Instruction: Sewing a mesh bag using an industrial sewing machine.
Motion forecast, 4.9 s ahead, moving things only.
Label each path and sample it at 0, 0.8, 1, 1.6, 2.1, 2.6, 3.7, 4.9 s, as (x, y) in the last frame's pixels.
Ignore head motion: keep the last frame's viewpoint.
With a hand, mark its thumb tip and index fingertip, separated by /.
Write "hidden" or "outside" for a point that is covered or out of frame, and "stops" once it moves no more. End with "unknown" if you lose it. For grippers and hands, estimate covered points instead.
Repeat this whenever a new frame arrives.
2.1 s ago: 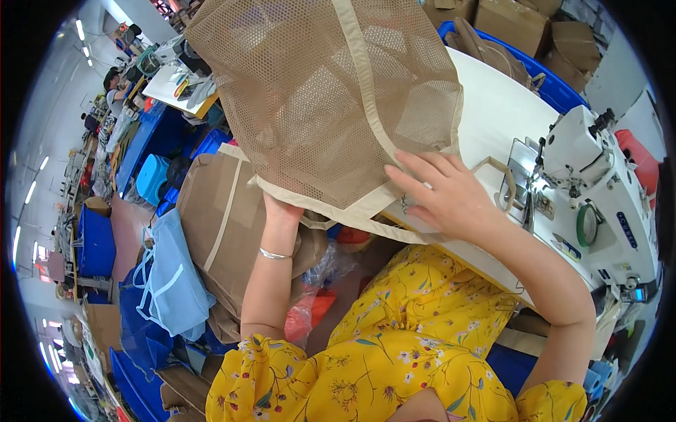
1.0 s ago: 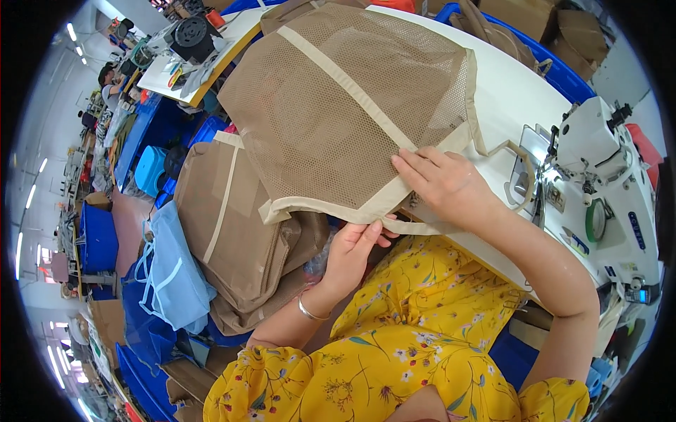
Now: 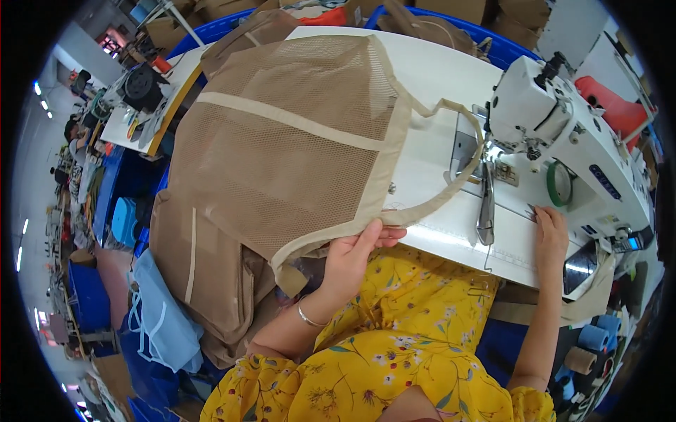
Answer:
blue-handled thread snips: (536, 214) (383, 249) (386, 232) (385, 231) (385, 232) (386, 232) (381, 231) (390, 229)
left hand: (372, 222)/(391, 219) (366, 229)/(383, 226) (363, 233)/(382, 226) stops
right hand: (537, 221)/(539, 209) (387, 267)/(389, 229) (387, 242)/(395, 210) (386, 244)/(389, 215) (386, 245)/(390, 215) (388, 245)/(389, 215) (385, 244)/(385, 215) (387, 241)/(392, 211)

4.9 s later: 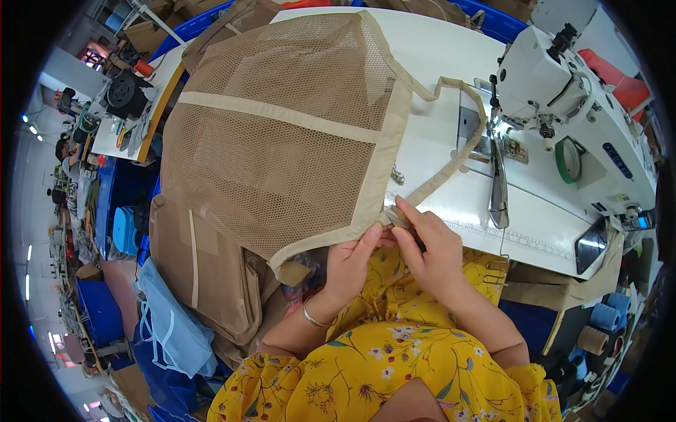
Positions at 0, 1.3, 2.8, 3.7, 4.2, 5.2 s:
blue-handled thread snips: (399, 219) (405, 221) (407, 228) (409, 225) (433, 226) (382, 233)
right hand: (396, 231)/(400, 198) (401, 236)/(405, 205) (396, 236)/(407, 218) (398, 232)/(406, 212) (406, 216)/(411, 209) (382, 238)/(382, 207)

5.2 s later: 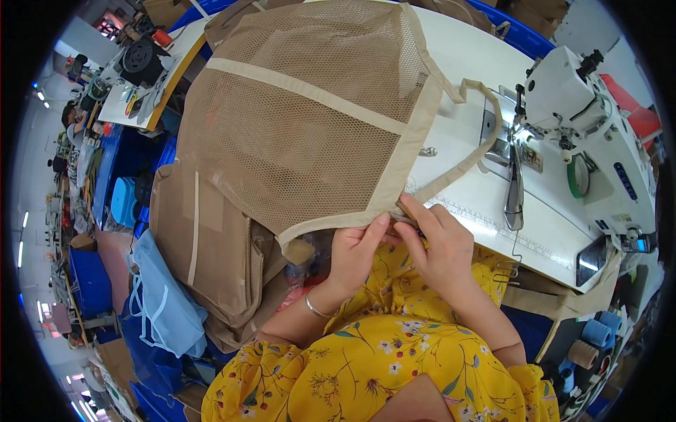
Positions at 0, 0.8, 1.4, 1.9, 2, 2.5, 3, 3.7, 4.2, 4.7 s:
brown mesh bag with beige trim and straps: hidden (314, 109) (316, 112) (314, 112) (315, 112) (313, 112) (311, 111) (299, 113) (301, 118) (302, 120)
blue-handled thread snips: (410, 219) (419, 218) (422, 221) (416, 221) (416, 222) (415, 222) (513, 290) (557, 249) stops
right hand: (402, 227)/(406, 195) (408, 231)/(407, 204) (409, 230)/(421, 208) (405, 231)/(420, 213) (404, 230)/(418, 215) (403, 229)/(418, 216) (487, 293)/(513, 272) (454, 291)/(459, 271) (375, 226)/(381, 214) (376, 226)/(381, 217)

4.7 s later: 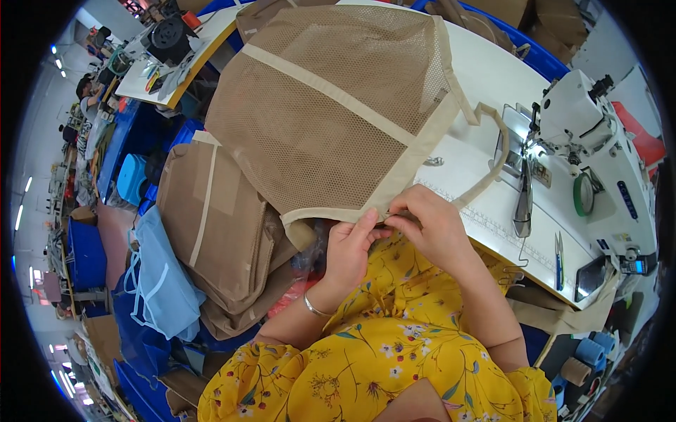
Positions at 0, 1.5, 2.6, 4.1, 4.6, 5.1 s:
brown mesh bag with beige trim and straps: (332, 111) (330, 111) (331, 105) (342, 107) (341, 103) (349, 101)
blue-handled thread snips: (559, 261) (559, 261) (559, 261) (559, 261) (559, 261) (563, 291)
left hand: (369, 213)/(383, 210) (382, 217)/(396, 213) (379, 213)/(382, 198) (388, 227)/(390, 223) (393, 170)/(393, 173) (406, 173)/(406, 178)
right hand: (392, 221)/(398, 212) (399, 216)/(412, 214) (408, 225)/(410, 215) (431, 246)/(432, 215) (571, 253)/(579, 241) (567, 280)/(565, 265)

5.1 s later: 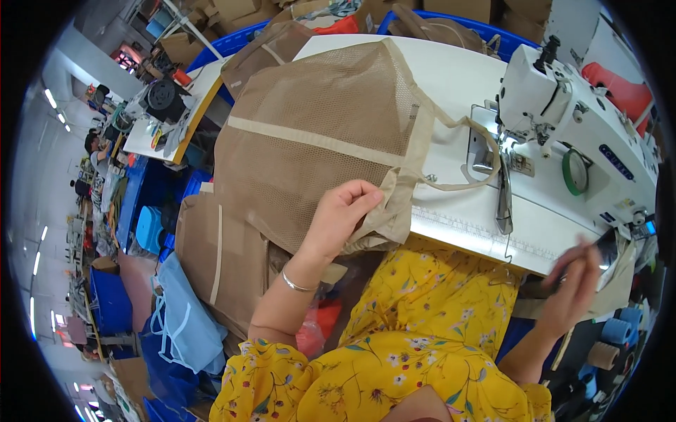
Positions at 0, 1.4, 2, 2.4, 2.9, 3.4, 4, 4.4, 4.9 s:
blue-handled thread snips: (562, 276) (404, 221) (431, 226) (439, 238) (416, 221) (412, 221) (424, 231) (411, 224) (437, 231)
left hand: (379, 196)/(381, 200) (384, 213)/(387, 218) (389, 215)/(391, 212) (394, 206)/(395, 212) (390, 204)/(393, 214) (391, 206)/(394, 218) (387, 204)/(393, 207) (393, 215)/(394, 208) (388, 217)/(389, 211)
right hand: (562, 265)/(558, 250) (401, 233)/(406, 212) (404, 219)/(413, 212) (411, 233)/(422, 223) (404, 226)/(419, 216) (407, 229)/(423, 221) (412, 235)/(429, 228) (408, 234)/(428, 234) (412, 230)/(420, 219)

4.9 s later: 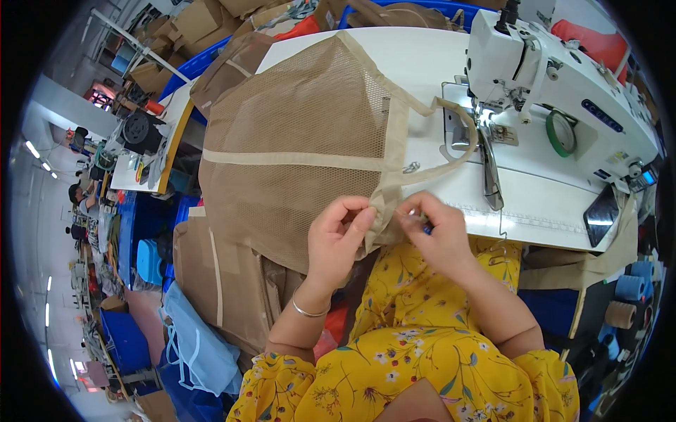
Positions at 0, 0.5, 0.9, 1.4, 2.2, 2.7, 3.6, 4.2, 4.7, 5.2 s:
brown mesh bag with beige trim and straps: (298, 151) (302, 161) (297, 170) (286, 156) (203, 104) (313, 100) (379, 36) (380, 61) (349, 60) (193, 85)
blue-handled thread snips: (423, 219) (463, 232) (492, 294) (554, 192) stops
left hand: (368, 214)/(369, 207) (390, 254)/(390, 241) (379, 271)/(400, 260) (344, 240)/(360, 213) (235, 145)/(237, 139) (320, 198)/(327, 191) (405, 149)/(416, 132) (399, 135)/(411, 124) (296, 105)/(305, 88) outside
right hand: (396, 223)/(402, 210) (436, 234)/(426, 226) (469, 278)/(465, 252) (535, 202)/(543, 164) (409, 222)/(391, 203) (444, 160)/(443, 135) (355, 123)/(327, 123) (469, 148)/(458, 112) (425, 121)/(416, 71) (256, 173)/(261, 193)

